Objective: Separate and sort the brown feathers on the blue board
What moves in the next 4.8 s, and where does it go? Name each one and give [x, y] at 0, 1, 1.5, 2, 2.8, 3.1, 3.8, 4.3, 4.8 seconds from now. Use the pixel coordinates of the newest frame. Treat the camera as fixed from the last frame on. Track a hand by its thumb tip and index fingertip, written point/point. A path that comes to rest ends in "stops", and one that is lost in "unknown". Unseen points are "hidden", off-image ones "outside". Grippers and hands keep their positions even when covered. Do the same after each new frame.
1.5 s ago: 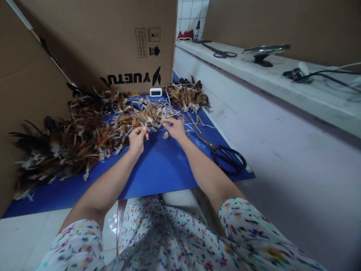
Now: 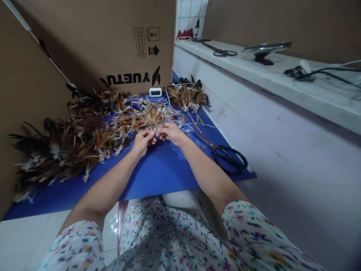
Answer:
right hand: [157, 130]/[160, 130] [159, 128]/[162, 129] [155, 131]/[160, 133] [158, 125]/[162, 126] [157, 129]/[159, 130] [157, 130]/[160, 132] [161, 127]/[160, 122] [159, 131]/[157, 127] [160, 131]/[156, 127]

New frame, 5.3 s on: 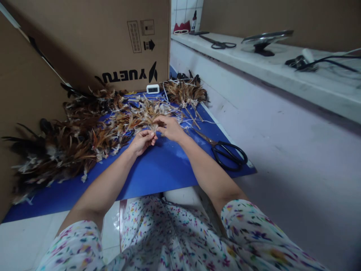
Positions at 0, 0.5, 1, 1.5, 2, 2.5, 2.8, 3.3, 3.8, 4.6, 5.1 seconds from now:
small bunch of brown feathers: [153, 123] [153, 123] [153, 123] [154, 122] [154, 123] [151, 119] [152, 121] [143, 118] stops
left hand: [156, 134]/[155, 137] [157, 135]/[155, 137] [156, 134]/[155, 137] [157, 135]/[156, 138] [158, 136]/[156, 138] [153, 129]/[150, 133] [153, 130]/[150, 132] [147, 125]/[145, 129] [143, 122]/[141, 127] stops
right hand: [159, 129]/[153, 125] [158, 131]/[156, 125] [157, 130]/[155, 123] [158, 131]/[157, 124] [158, 132]/[157, 124] [156, 127]/[157, 120] [150, 131]/[155, 131] [167, 119]/[166, 118] [170, 125]/[166, 124] [172, 113]/[169, 112] [169, 114]/[168, 115]

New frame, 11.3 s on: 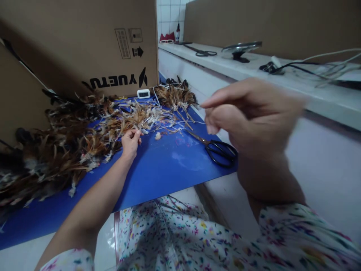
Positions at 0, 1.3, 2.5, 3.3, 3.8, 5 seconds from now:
small bunch of brown feathers: [138, 121] [142, 121] [142, 121] [143, 123] [150, 130] [150, 129]
left hand: [141, 131]/[139, 134] [145, 131]/[143, 134] [145, 130]/[143, 134] [145, 131]/[143, 135] [152, 138]/[150, 141] [152, 137]/[149, 140]
right hand: [206, 110]/[199, 108] [164, 118]/[163, 121] [161, 117]/[162, 117] [162, 125]/[165, 126] [155, 142]/[157, 141] [158, 143]/[159, 143]

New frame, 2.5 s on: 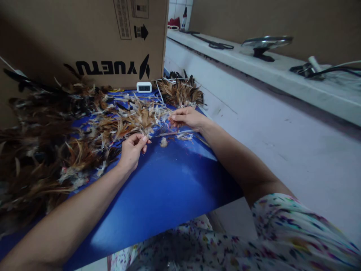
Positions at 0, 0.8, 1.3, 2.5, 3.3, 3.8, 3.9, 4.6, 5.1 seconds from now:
small bunch of brown feathers: [147, 124] [147, 127] [157, 137] [156, 135] [158, 136] stops
left hand: [150, 137]/[146, 140] [150, 138]/[147, 142] [160, 148]/[156, 151] [158, 147]/[154, 149] [161, 148]/[158, 151] [161, 149]/[159, 153] stops
right hand: [169, 119]/[170, 120] [170, 130]/[174, 132] [162, 151]/[165, 151] [164, 152]/[166, 153] [161, 141]/[163, 146] [164, 141]/[162, 145] [163, 143]/[162, 146] [161, 146]/[163, 148] [161, 145]/[163, 148]

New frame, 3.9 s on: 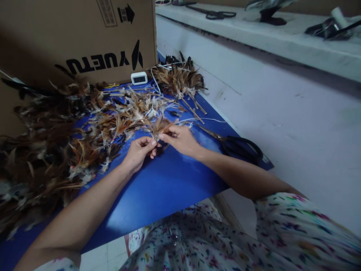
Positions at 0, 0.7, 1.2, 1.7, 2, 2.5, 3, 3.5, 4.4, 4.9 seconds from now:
small bunch of brown feathers: [157, 129] [157, 129] [158, 130] [149, 125] [149, 125] [148, 124] [149, 125] [153, 127] [158, 129] [158, 130]
small light brown feather: [162, 135] [162, 135] [162, 135] [162, 135] [155, 155] [154, 148] [159, 134] [161, 135] hidden hidden
left hand: [159, 142]/[158, 146] [160, 142]/[159, 146] [160, 143]/[158, 147] [154, 137]/[151, 140] [153, 137]/[150, 140] [150, 136]/[149, 138] [151, 137]/[148, 139] [154, 139]/[152, 141] [159, 142]/[156, 144] [158, 142]/[156, 145]
right hand: [160, 135]/[160, 139] [158, 139]/[161, 140] [158, 138]/[161, 140] [161, 148]/[160, 147] [159, 152]/[161, 152] [163, 148]/[157, 151] [159, 142]/[159, 139] [164, 132]/[162, 132] [164, 136]/[162, 137] [163, 134]/[165, 132]

